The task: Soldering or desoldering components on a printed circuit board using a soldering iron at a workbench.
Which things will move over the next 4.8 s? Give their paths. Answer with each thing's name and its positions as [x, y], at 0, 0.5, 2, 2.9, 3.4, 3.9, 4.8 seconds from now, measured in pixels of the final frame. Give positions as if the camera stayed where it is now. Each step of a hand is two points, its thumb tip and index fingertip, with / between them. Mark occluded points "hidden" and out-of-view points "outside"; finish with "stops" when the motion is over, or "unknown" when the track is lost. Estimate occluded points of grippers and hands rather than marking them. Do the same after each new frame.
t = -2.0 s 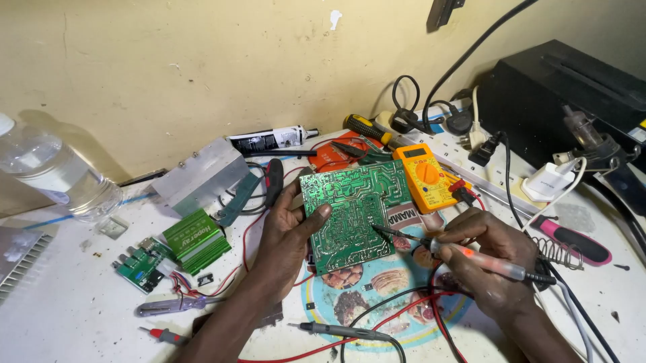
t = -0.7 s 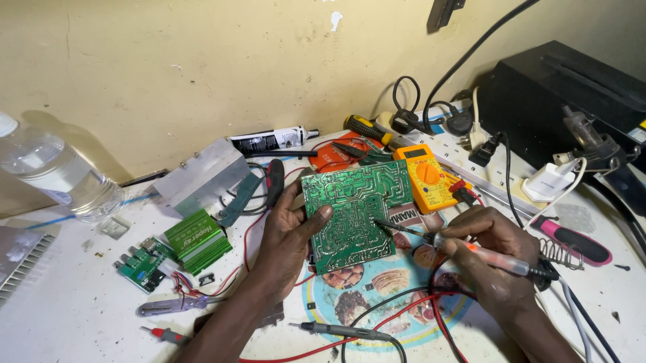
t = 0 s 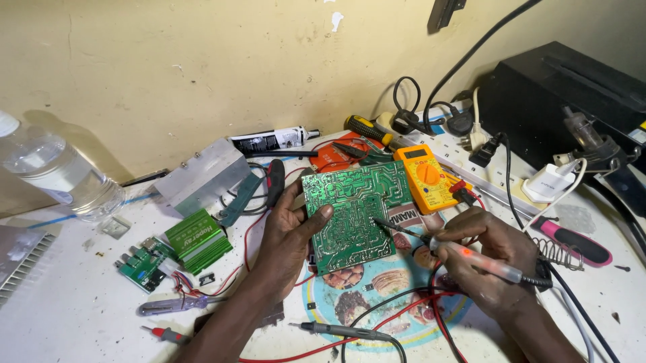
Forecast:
soldering iron with translucent handle: [459, 252] [459, 250] [478, 252] [479, 251] [457, 250] [457, 250] [483, 245]
right hand: [442, 246]/[443, 237] [441, 244]/[442, 237] [459, 241]/[461, 243] [462, 243]/[463, 242] [440, 244]/[441, 237] [439, 243]/[440, 236] [463, 232]/[467, 232]

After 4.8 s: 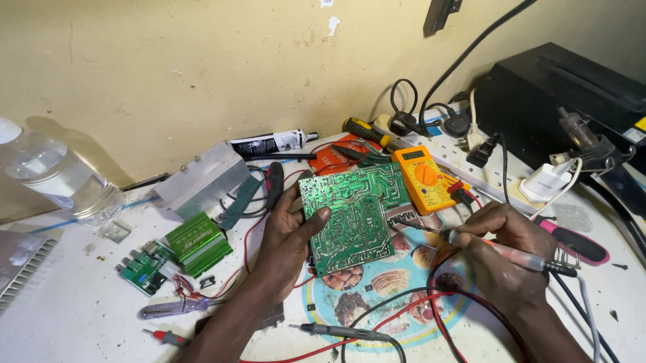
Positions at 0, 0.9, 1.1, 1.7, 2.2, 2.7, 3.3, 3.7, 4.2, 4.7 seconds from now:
large green circuit board: [349, 217] [352, 217] [364, 211] [402, 200] [405, 209] [410, 206] [334, 197] [316, 191] [322, 191] [322, 190]
soldering iron with translucent handle: [478, 245] [500, 235] [506, 224] [506, 279] [522, 289] [522, 289] [527, 221] [479, 258] [468, 269] [467, 269]
left hand: [327, 211]/[306, 178] [327, 212]/[310, 174] [332, 211]/[313, 179] [353, 221]/[324, 166] [358, 222]/[334, 169] [362, 222]/[336, 167] [300, 168]/[294, 126] [289, 160]/[280, 109] [295, 164]/[288, 109] [295, 163]/[286, 108]
right hand: [459, 233]/[463, 233] [497, 205]/[499, 205] [486, 204]/[491, 208] [473, 247]/[471, 258] [483, 254]/[480, 265] [478, 253]/[476, 263] [507, 208]/[528, 213] [466, 274]/[495, 261] [463, 289]/[489, 275] [459, 287]/[487, 272]

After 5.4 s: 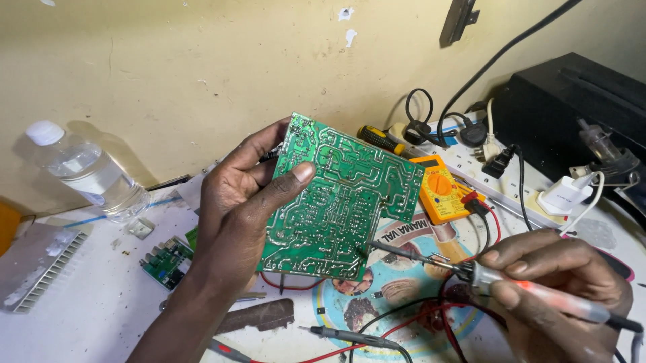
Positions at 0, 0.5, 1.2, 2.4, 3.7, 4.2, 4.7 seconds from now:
large green circuit board: [335, 198] [331, 196] [344, 206] [347, 206] [347, 208] [351, 210] [352, 210]
soldering iron with translucent handle: [498, 283] [477, 262] [474, 262] [482, 263] [486, 268] stops
left hand: [309, 170]/[302, 119] [302, 167]/[292, 121] [318, 179]/[308, 135] [320, 181]/[309, 135] [317, 181]/[310, 136] [319, 184]/[311, 137] [323, 183]/[315, 137]
right hand: [502, 292]/[519, 276] [449, 269]/[459, 262] [474, 274]/[490, 259] [490, 272]/[491, 253] [481, 284]/[500, 262] [482, 280]/[498, 260] [494, 278]/[506, 261]

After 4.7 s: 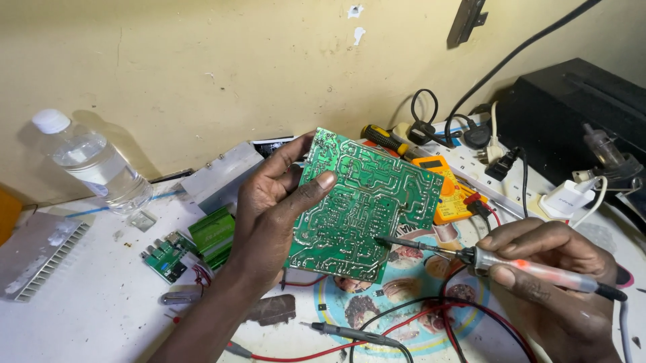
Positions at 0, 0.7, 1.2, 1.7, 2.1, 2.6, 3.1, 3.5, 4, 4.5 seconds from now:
large green circuit board: [358, 206] [358, 207] [358, 206] [356, 204] [361, 205] [362, 206] [363, 208] [363, 208] [324, 200] [355, 224]
soldering iron with translucent handle: [495, 264] [494, 262] [492, 261] [491, 264] [501, 258] [497, 258] [502, 260] [509, 262] [486, 264] outside
left hand: [331, 177]/[323, 132] [331, 180]/[323, 133] [333, 178]/[326, 135] [334, 180]/[324, 133] [334, 177]/[327, 134] [335, 178]/[328, 135] [337, 178]/[329, 135] [335, 179]/[329, 137] [302, 175]/[283, 150] [333, 205]/[306, 183]
right hand: [498, 277]/[510, 260] [495, 271]/[505, 254] [490, 274]/[506, 257] [481, 274]/[501, 261] [505, 271]/[515, 256] [497, 272]/[509, 255] [507, 275]/[519, 257] [515, 276]/[526, 258] [460, 266]/[471, 260] [620, 249]/[631, 244]

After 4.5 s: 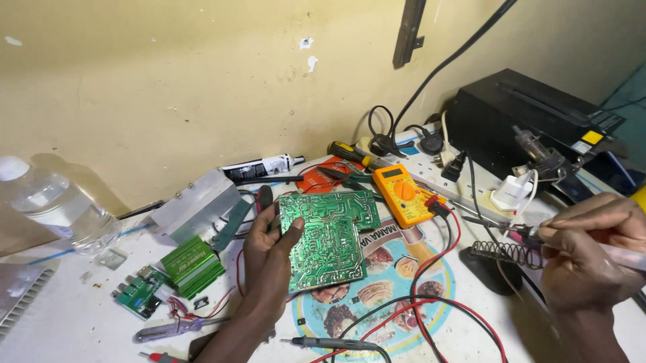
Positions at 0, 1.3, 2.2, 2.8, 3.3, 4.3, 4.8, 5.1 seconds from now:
large green circuit board: [324, 237] [329, 237] [331, 234] [353, 221] [359, 223] [356, 238] [334, 238] [336, 236]
soldering iron with translucent handle: [565, 240] [569, 291] [547, 281] [547, 281] [547, 281] [547, 281] [547, 281] [628, 292]
left hand: [300, 221]/[275, 203] [309, 227]/[279, 208] [303, 224]/[292, 201] [352, 245]/[318, 187] [356, 243]/[318, 175] [351, 247]/[338, 219] [342, 252]/[302, 230] [340, 252]/[301, 223]
right hand: [548, 232]/[555, 226] [544, 297]/[574, 288] [390, 251]/[392, 245] [381, 261]/[368, 232] [392, 279]/[381, 229] [401, 248]/[396, 262] [543, 339]/[549, 324] [635, 318]/[611, 285]

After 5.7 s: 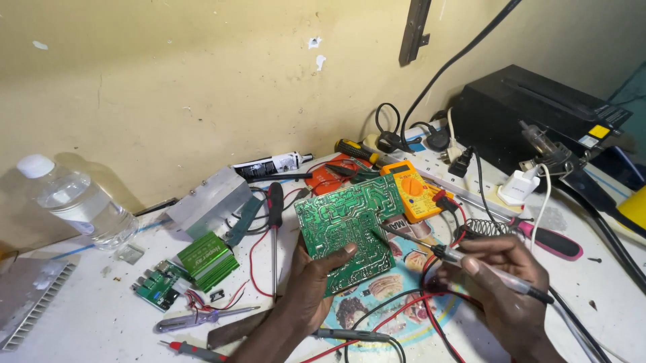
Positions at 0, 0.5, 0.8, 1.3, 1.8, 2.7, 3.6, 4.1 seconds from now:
soldering iron with translucent handle: [464, 261] [450, 272] [445, 274] [443, 275] [447, 274] [466, 280] [444, 279] [441, 281]
left hand: [355, 249]/[322, 217] [352, 249]/[308, 219] [350, 250]/[304, 227] [351, 250]/[305, 220] [354, 251]/[319, 213] [348, 247]/[321, 219] [350, 248]/[323, 212] [350, 248]/[308, 224]
right hand: [466, 265]/[467, 253] [455, 278]/[450, 265] [448, 279]/[444, 266] [447, 281]/[443, 266] [453, 280]/[447, 265] [465, 283]/[464, 271] [447, 289]/[447, 271] [442, 293]/[443, 275]

